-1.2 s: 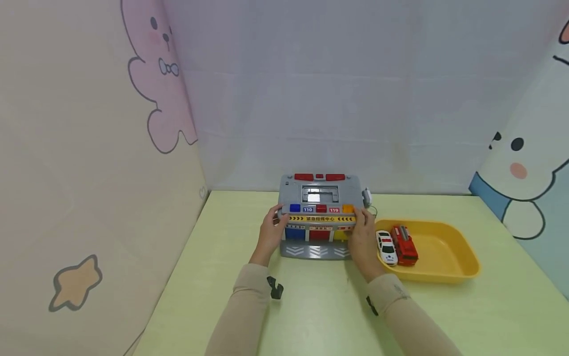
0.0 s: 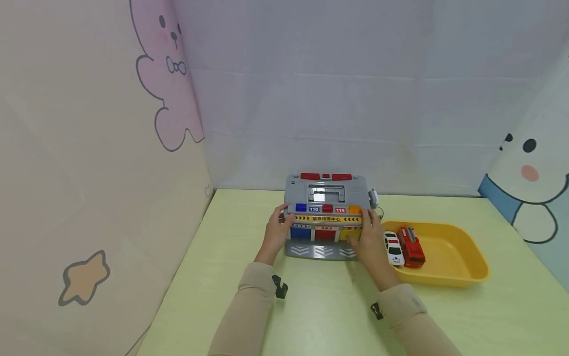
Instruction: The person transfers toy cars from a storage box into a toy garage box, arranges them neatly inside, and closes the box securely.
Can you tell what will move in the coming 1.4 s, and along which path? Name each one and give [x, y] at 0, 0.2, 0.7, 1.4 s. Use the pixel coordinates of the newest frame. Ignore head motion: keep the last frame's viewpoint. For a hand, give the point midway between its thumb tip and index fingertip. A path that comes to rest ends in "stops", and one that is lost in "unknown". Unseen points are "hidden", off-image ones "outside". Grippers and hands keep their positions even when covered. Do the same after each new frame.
right hand: [353, 222] [353, 223] [349, 223] [338, 217]

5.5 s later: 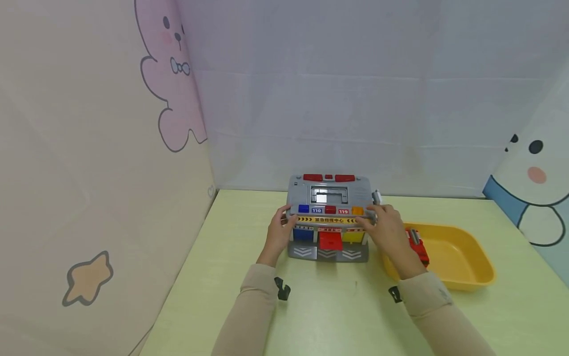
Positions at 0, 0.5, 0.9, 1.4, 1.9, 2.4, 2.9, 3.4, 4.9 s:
right hand: [361, 215] [374, 218] [387, 223] [405, 229] [416, 238] [416, 247] stops

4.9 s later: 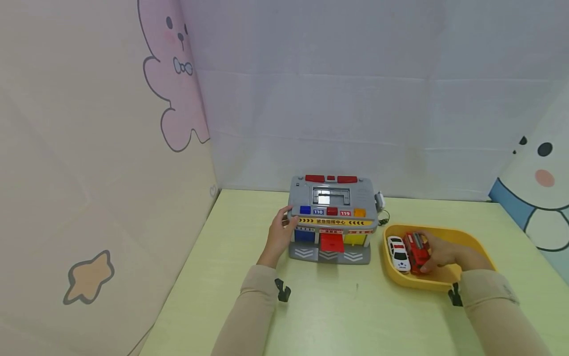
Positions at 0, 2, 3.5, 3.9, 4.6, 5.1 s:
red toy fire truck: [418, 252] [430, 251] [407, 252] [393, 257] [375, 261] [363, 265]
right hand: [418, 250] [429, 247] [408, 249] [392, 252] [373, 259] [363, 262]

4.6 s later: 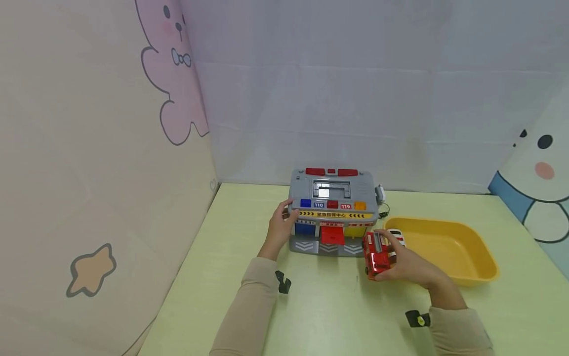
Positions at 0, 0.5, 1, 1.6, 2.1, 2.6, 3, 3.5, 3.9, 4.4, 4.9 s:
red toy fire truck: [377, 254] [365, 258] [354, 258] [344, 256] [338, 254] [334, 253] [333, 252] [332, 252] [332, 252] [332, 249] [331, 247]
right hand: [374, 253] [363, 255] [352, 255] [342, 253] [336, 250] [330, 249] [330, 245] [329, 247] [333, 248] stops

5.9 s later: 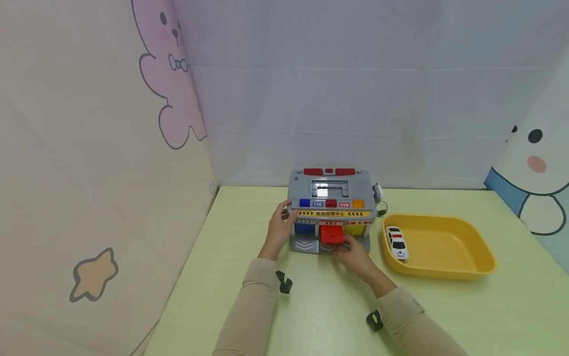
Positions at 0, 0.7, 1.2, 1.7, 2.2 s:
right hand: [334, 246] [337, 243] [344, 237] [344, 227] unknown

